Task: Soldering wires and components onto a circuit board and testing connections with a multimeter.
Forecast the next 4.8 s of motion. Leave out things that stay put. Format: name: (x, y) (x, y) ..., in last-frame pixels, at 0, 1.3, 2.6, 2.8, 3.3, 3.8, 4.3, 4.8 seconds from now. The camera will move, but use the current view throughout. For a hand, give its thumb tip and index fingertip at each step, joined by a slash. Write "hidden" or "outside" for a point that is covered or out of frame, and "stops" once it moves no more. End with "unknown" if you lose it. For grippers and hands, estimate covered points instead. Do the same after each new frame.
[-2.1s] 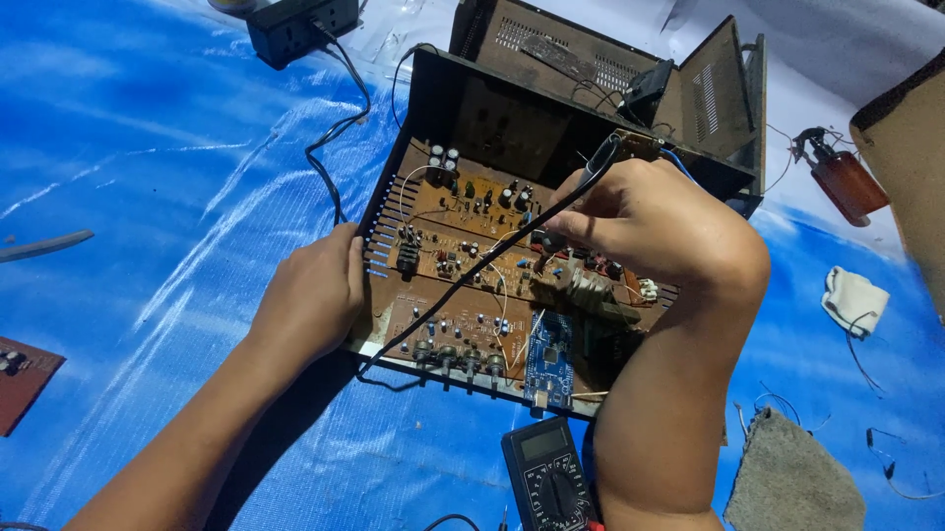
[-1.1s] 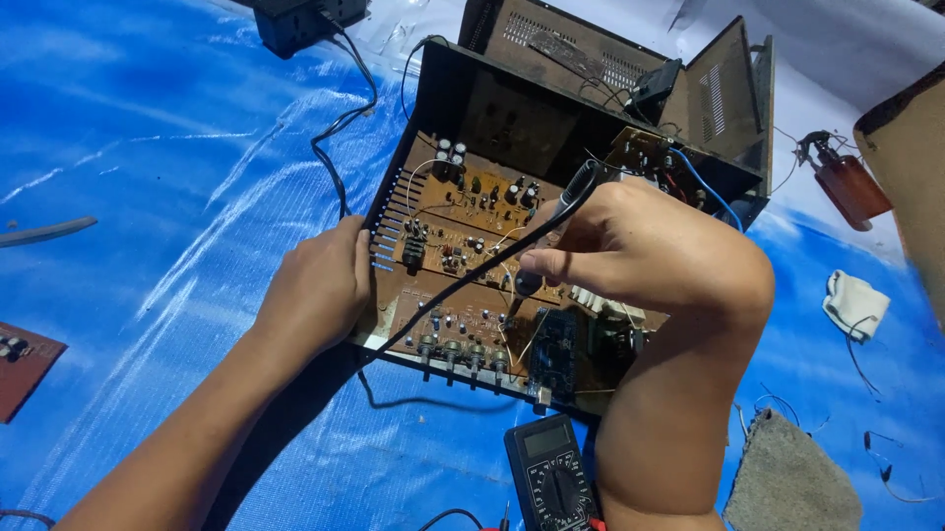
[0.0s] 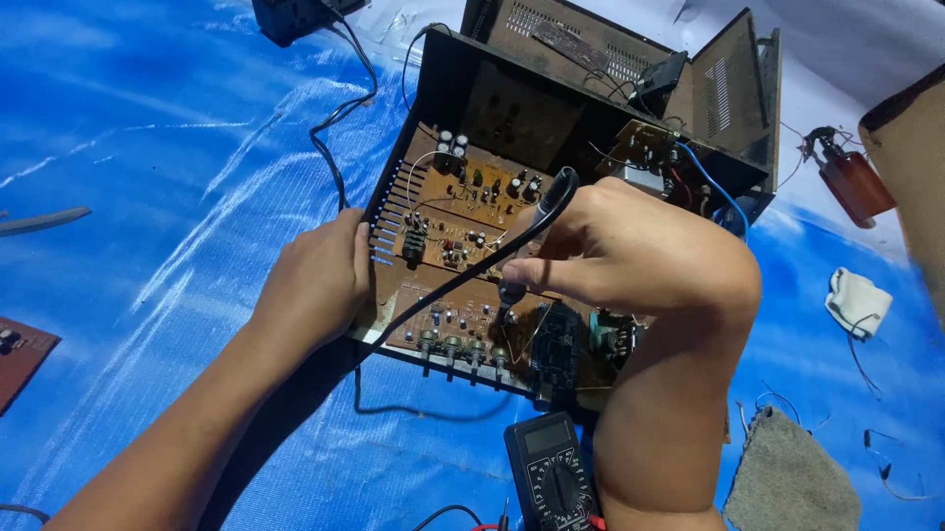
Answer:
grey soldering iron with black cord: (527, 248) (436, 233) (432, 239) (426, 253) (388, 272) (375, 261) (371, 286) (376, 285)
left hand: (368, 229)/(361, 257) (249, 199)/(194, 98) (428, 430)/(330, 506) (423, 296)/(396, 305) (395, 259)/(377, 275) (403, 257)/(411, 288) (399, 258)/(375, 297) (400, 260)/(380, 296)
right hand: (506, 280)/(533, 298) (441, 264)/(461, 278) (419, 280)/(440, 272) (418, 296)/(460, 284) (396, 303)/(433, 287) (419, 308)/(413, 272) (517, 285)/(532, 282) (510, 296)/(511, 302)

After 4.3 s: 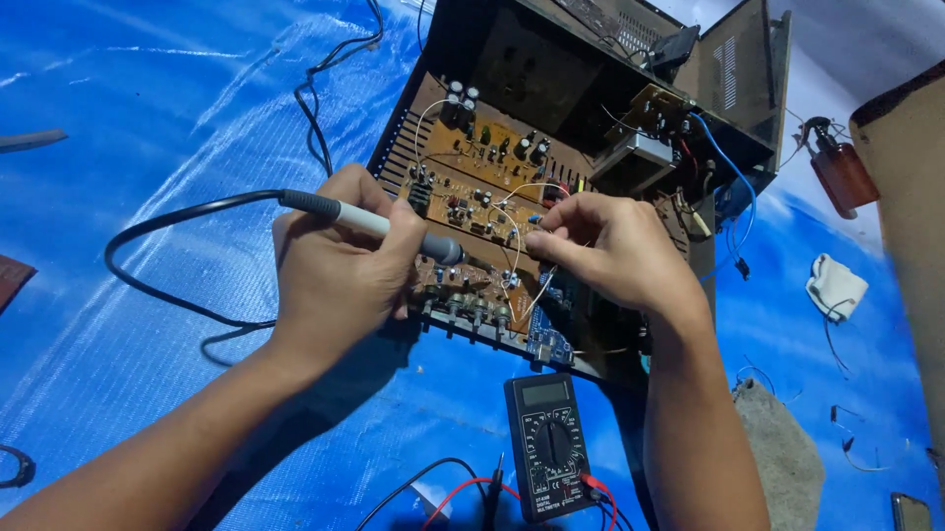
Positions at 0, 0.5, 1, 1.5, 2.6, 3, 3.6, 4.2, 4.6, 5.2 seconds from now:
thin white and orange wire pair: (515, 254) (513, 262) (508, 281) (505, 284) (503, 288) (503, 288) (504, 288) (506, 288) (509, 285) (509, 280)
left hand: (416, 201)/(391, 239) (417, 205)/(395, 240) (418, 213)/(400, 240) (417, 209)/(396, 236) (421, 217)/(403, 240) (425, 223)/(405, 244) (426, 223)/(408, 247) (426, 224)/(406, 248) (425, 215)/(403, 246) (423, 217)/(398, 255)
right hand: (526, 245)/(540, 243) (518, 256)/(518, 263) (508, 276)/(513, 279) (503, 281)/(514, 283) (501, 285)/(517, 282) stops

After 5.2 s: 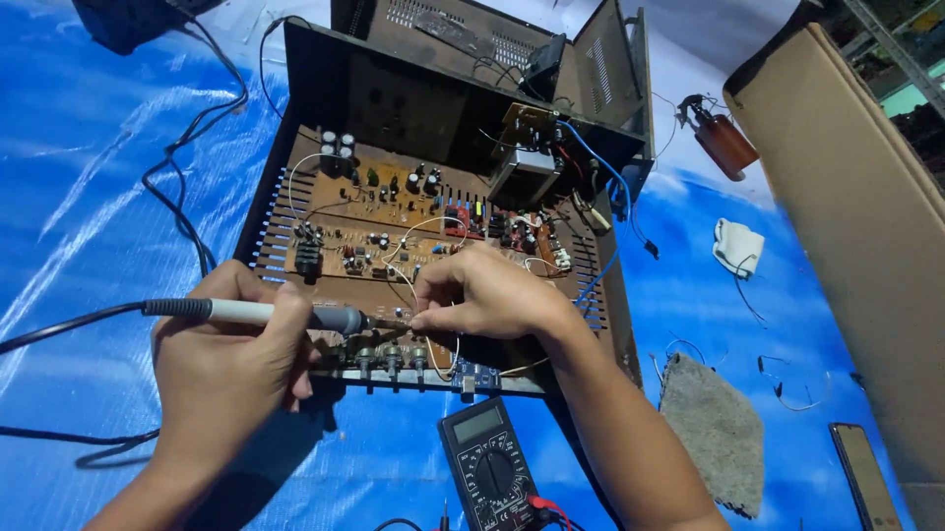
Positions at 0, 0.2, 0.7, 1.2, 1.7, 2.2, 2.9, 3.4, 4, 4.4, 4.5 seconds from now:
left hand: (300, 283)/(276, 331) (301, 281)/(284, 329) (305, 275)/(306, 334) (303, 276)/(297, 337) (306, 278)/(302, 328) (306, 278)/(298, 329) (304, 277)/(294, 329) (305, 276)/(293, 330) (304, 281)/(307, 322) stops

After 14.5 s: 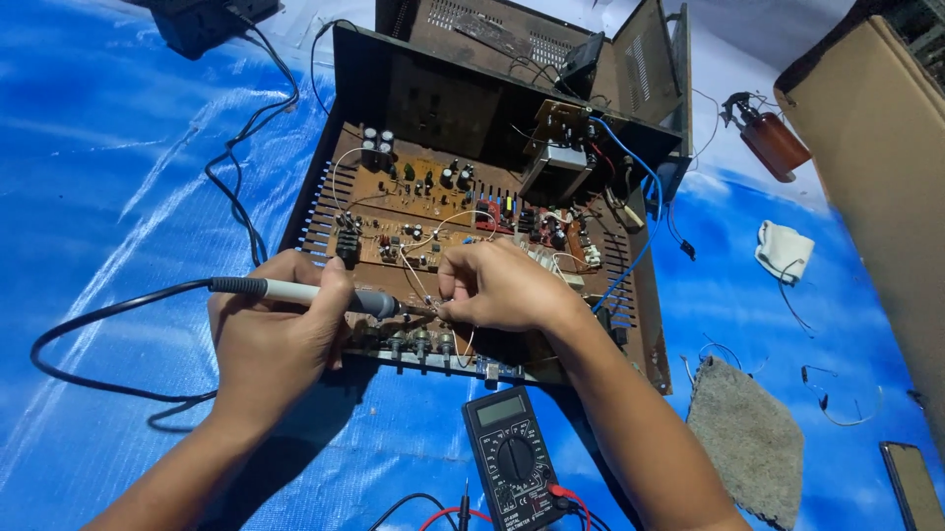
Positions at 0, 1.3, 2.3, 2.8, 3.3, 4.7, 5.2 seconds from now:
thin white and orange wire pair: (439, 308) (441, 310) (450, 324) (447, 319) stops
right hand: (447, 316)/(451, 303) (450, 308)/(451, 305) (464, 358)/(469, 332) (454, 301)/(454, 290) (459, 287)/(457, 286) (475, 351)/(480, 351) (476, 341)/(487, 337)

